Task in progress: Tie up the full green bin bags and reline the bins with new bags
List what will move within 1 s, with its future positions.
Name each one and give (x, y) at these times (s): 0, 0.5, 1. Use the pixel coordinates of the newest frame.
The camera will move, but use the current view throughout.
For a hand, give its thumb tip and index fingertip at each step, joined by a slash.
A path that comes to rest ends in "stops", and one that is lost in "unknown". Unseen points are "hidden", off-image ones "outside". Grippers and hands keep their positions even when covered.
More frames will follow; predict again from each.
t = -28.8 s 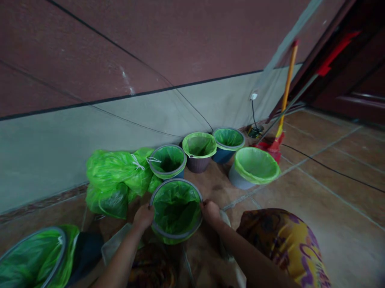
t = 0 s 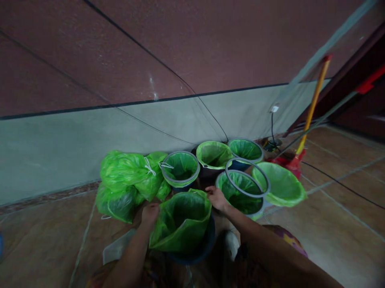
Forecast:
left hand: (159, 210)/(162, 208) (162, 196)/(160, 202) (161, 202)/(164, 198)
right hand: (208, 196)/(204, 191) (198, 202)/(199, 198) (207, 192)/(200, 193)

